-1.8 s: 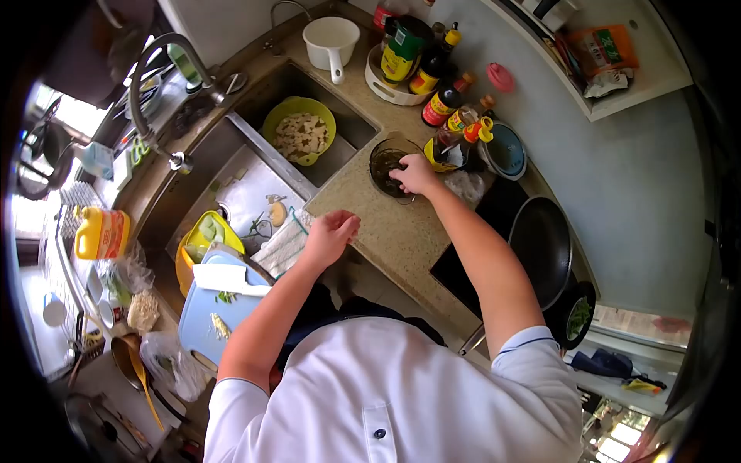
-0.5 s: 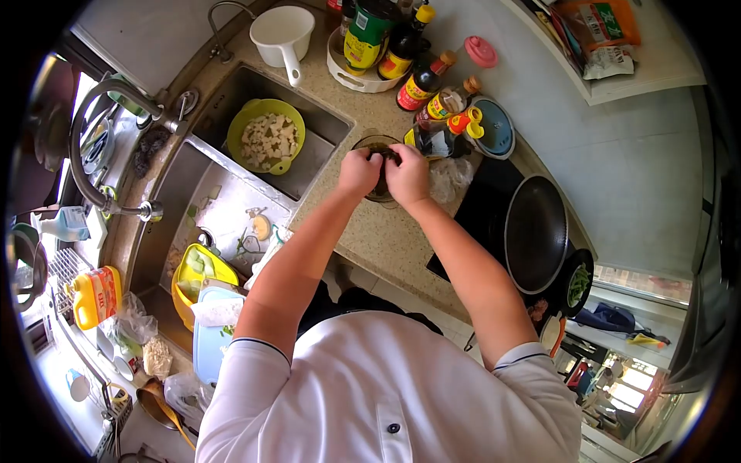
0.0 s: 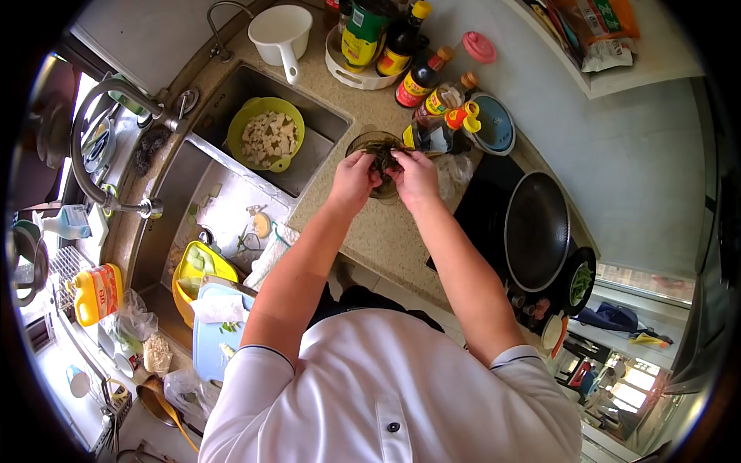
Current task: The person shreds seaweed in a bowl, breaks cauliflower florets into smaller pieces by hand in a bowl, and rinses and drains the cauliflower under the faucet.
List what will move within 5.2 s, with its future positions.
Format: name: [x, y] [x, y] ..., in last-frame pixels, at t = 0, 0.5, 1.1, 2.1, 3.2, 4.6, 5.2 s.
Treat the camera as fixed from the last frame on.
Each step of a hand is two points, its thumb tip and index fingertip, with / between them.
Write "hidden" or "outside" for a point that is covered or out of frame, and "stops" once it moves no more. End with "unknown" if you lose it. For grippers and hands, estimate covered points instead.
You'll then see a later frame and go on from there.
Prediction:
left hand: [372, 152]/[379, 156] [380, 164]/[372, 165] [369, 155]/[377, 157] [376, 168]/[374, 170] [373, 160]/[386, 156] [379, 164]/[382, 157] [373, 158]/[374, 158]
right hand: [395, 150]/[393, 148] [387, 165]/[387, 152] [398, 153]/[395, 147] [389, 165]/[390, 165] [397, 169]/[393, 169] [383, 167]/[390, 161] [386, 164]/[387, 165]

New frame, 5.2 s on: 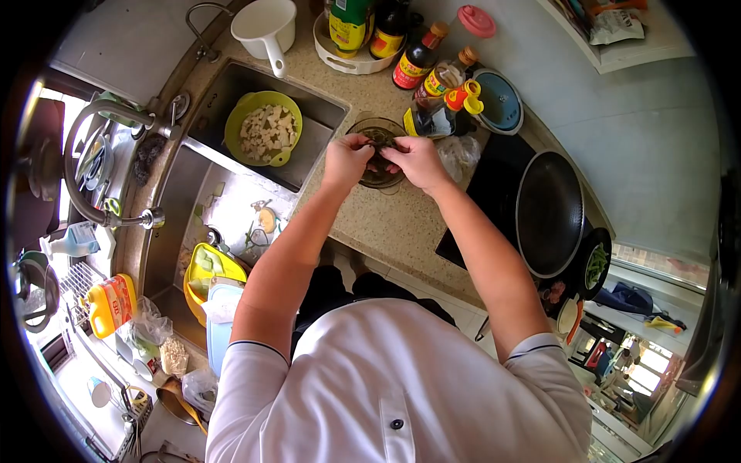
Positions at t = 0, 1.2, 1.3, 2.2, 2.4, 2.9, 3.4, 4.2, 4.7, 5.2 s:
dark seaweed clump: [379, 152] [384, 149] [387, 151] [385, 137] [386, 142] [373, 143] [386, 148] [385, 137] [386, 150] [364, 150]
left hand: [371, 147]/[373, 147] [377, 139]/[376, 143] [377, 138]/[375, 142] [377, 139]/[374, 139] [378, 138]/[377, 138] [363, 143]/[368, 129] [373, 153]/[378, 144] [372, 146]/[372, 142] [366, 165]/[372, 160] [390, 202]/[376, 181]
right hand: [384, 152]/[386, 154] [396, 137]/[391, 133] [398, 138]/[391, 135] [392, 142]/[400, 149] [394, 143]/[401, 151] [383, 155]/[381, 142] [392, 152]/[389, 146] [391, 151]/[389, 138] [388, 159]/[389, 145] [382, 164]/[374, 152]

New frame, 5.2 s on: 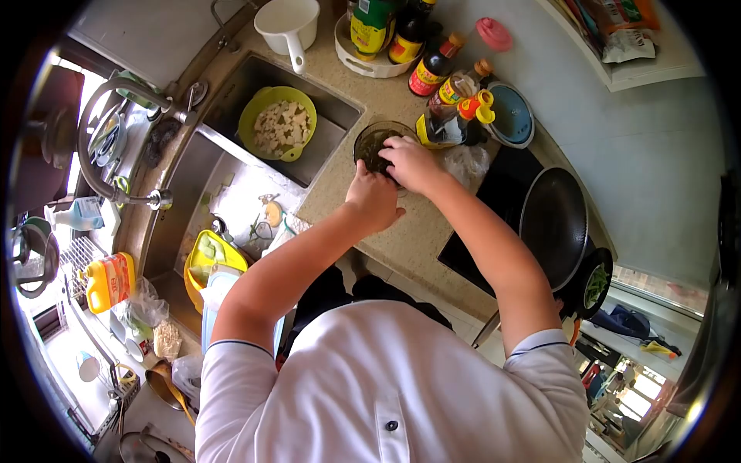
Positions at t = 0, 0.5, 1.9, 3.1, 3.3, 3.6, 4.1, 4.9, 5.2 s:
dark seaweed clump: [375, 152] [391, 170] [397, 175] [397, 175] [397, 175] [397, 175] hidden hidden hidden
small tinted glass bowl: [386, 154] [399, 172] [397, 174] [397, 174] [397, 174] [397, 174] [415, 178] [432, 211] [440, 224]
green plastic bowl of cauliflower: [278, 123] [278, 123] [284, 124] [263, 133] [259, 163] [285, 196] [312, 203] [357, 193] [363, 193]
left hand: [397, 204]/[385, 182] [392, 219]/[394, 203] [252, 249]/[250, 247] [211, 191]/[214, 187] [225, 206]/[236, 197] [255, 242]/[263, 225] [278, 244]/[285, 228] [319, 226]/[328, 216] [323, 222]/[321, 202]
right hand: [392, 167]/[385, 155] [407, 184]/[398, 171] [300, 142]/[309, 141] [291, 169]/[291, 166] [297, 200]/[296, 194] [311, 231]/[316, 226] [361, 169]/[374, 164] [400, 208]/[411, 191] [368, 192]/[365, 191]

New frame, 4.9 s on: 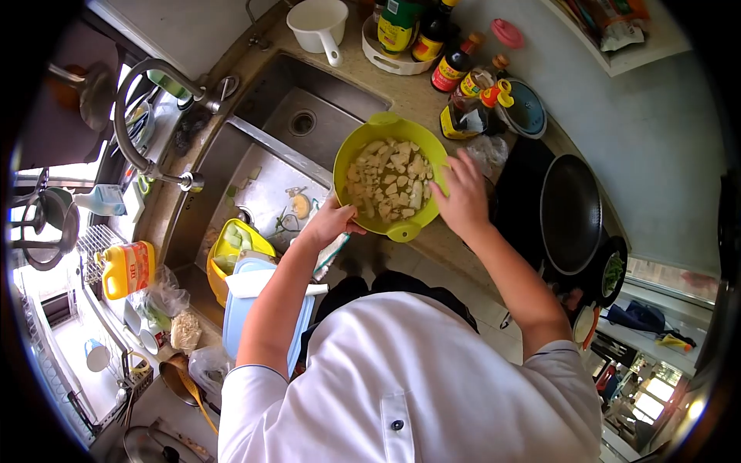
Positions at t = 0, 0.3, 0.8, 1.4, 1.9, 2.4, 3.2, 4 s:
small tinted glass bowl: [458, 188] [465, 201] stops
left hand: [355, 205]/[363, 197] [360, 201]/[357, 184] [391, 167]/[391, 163] [397, 162]/[389, 163] [386, 161]/[390, 151] [395, 158]/[403, 159] [389, 180]/[390, 179] [398, 157]/[403, 160]
right hand: [435, 184]/[444, 168] [401, 176]/[397, 175] [417, 157]/[414, 147] [398, 162]/[404, 161] [412, 155]/[402, 148] [405, 163]/[397, 161] [417, 185]/[416, 179] [427, 167]/[413, 156]

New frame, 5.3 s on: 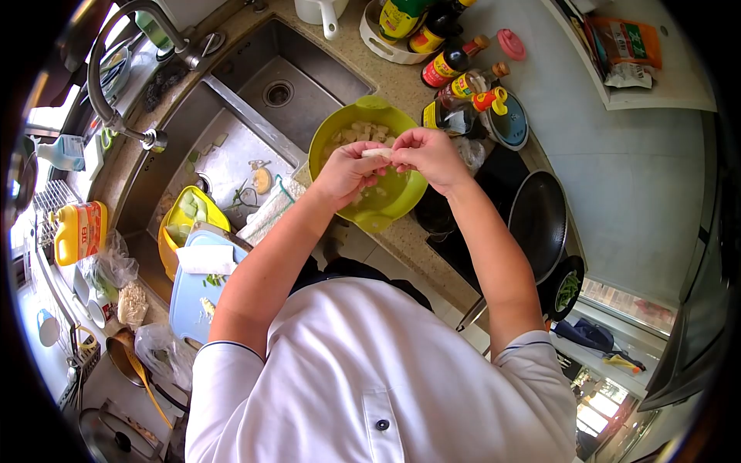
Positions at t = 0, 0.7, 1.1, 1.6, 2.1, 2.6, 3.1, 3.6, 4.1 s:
left hand: [385, 158]/[388, 151] [385, 161]/[387, 158] [366, 172]/[364, 169] [354, 166]/[348, 156] [358, 151]/[353, 151] [374, 139]/[379, 144] [374, 137]/[381, 138] stops
right hand: [395, 154]/[393, 151] [390, 156]/[387, 155] [381, 182]/[377, 172] [377, 145]/[379, 144] [381, 143]/[381, 141] [380, 147]/[378, 145] [390, 143]/[385, 143] [394, 140]/[390, 138] [384, 145]/[375, 133]

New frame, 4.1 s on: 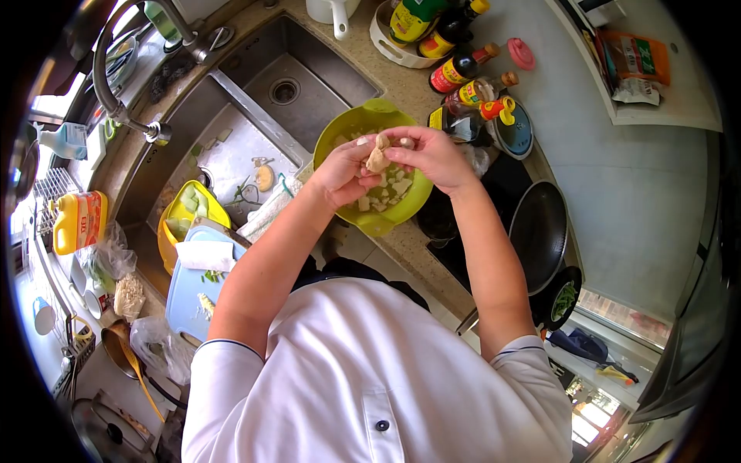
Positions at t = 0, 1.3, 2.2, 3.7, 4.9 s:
handful of cauliflower florets: [377, 155] [385, 148] [393, 145] [371, 156] [347, 151]
left hand: [376, 139]/[386, 141] [381, 142]/[388, 133] [397, 147]/[396, 139] [361, 122]/[391, 132] [356, 121]/[360, 124]
right hand: [391, 151]/[382, 138] [406, 154]/[405, 144] [401, 146]/[393, 144] [395, 149]/[391, 142] [392, 172]/[386, 167]

